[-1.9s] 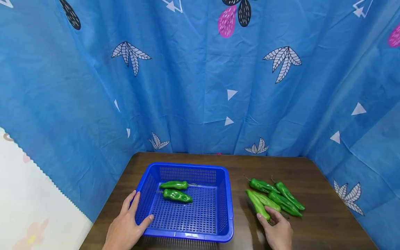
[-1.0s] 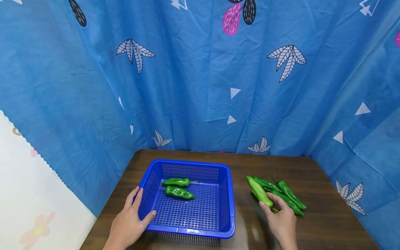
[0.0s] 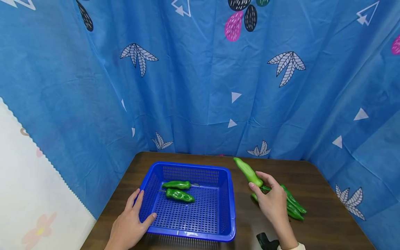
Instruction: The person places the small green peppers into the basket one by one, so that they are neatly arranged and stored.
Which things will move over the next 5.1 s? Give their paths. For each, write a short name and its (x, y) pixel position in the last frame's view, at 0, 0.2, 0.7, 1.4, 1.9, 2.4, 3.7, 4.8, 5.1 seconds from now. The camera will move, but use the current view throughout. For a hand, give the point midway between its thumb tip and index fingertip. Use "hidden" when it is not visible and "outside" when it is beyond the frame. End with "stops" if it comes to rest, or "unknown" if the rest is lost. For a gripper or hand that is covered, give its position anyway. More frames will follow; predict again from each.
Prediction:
light green pepper: (248, 172) (242, 168) (224, 160) (201, 162) (188, 163) (181, 168) (176, 181) (176, 186) (176, 186)
right hand: (254, 179) (248, 176) (230, 167) (205, 168) (193, 169) (185, 173) (180, 185) (178, 190) (178, 191)

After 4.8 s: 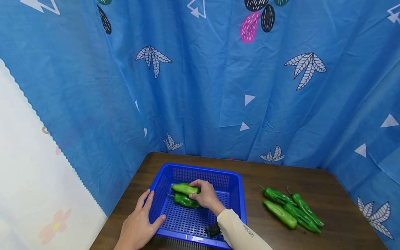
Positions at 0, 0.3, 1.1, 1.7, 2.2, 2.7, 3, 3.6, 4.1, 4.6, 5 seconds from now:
right hand: (188, 193) (188, 194) (188, 192) (189, 186) (194, 178) (202, 172) (210, 167) (240, 163) (258, 169) (273, 179) (283, 191)

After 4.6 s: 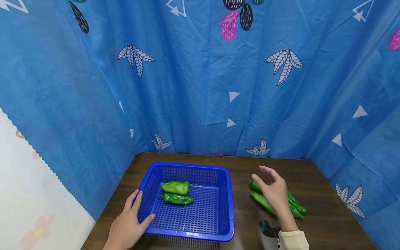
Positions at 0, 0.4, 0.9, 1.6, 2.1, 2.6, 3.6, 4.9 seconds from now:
right hand: (257, 172) (268, 183) (273, 198) (278, 209) (277, 208) (274, 209) (272, 211) (271, 214)

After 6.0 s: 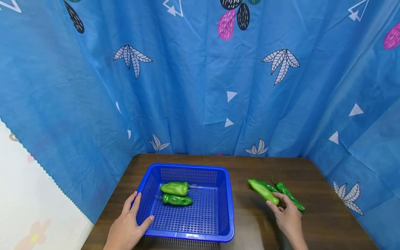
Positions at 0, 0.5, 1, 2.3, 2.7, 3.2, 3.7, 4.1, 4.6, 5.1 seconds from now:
light green pepper: (263, 192) (259, 184) (252, 175) (201, 164) (192, 166) (181, 169) (172, 170) (170, 172) (169, 175) (172, 177)
right hand: (272, 200) (267, 191) (260, 180) (208, 169) (199, 170) (187, 172) (178, 174) (175, 176) (174, 178) (177, 180)

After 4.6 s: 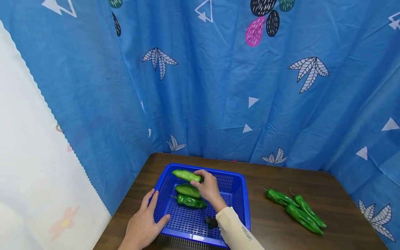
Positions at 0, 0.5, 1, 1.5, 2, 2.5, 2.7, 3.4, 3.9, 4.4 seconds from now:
light green pepper: (187, 176) (190, 178) (192, 179) (193, 181) stops
right hand: (191, 179) (194, 182) (197, 182) (197, 183) (198, 184) (198, 184) (198, 184) (198, 182) (197, 181) (199, 177)

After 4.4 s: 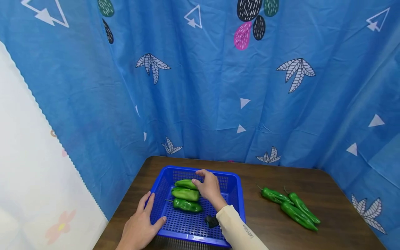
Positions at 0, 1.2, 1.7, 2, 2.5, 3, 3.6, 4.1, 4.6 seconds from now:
right hand: (193, 177) (220, 165) (244, 170) (252, 175) (262, 183) (278, 192) (293, 203) (300, 213) (301, 216)

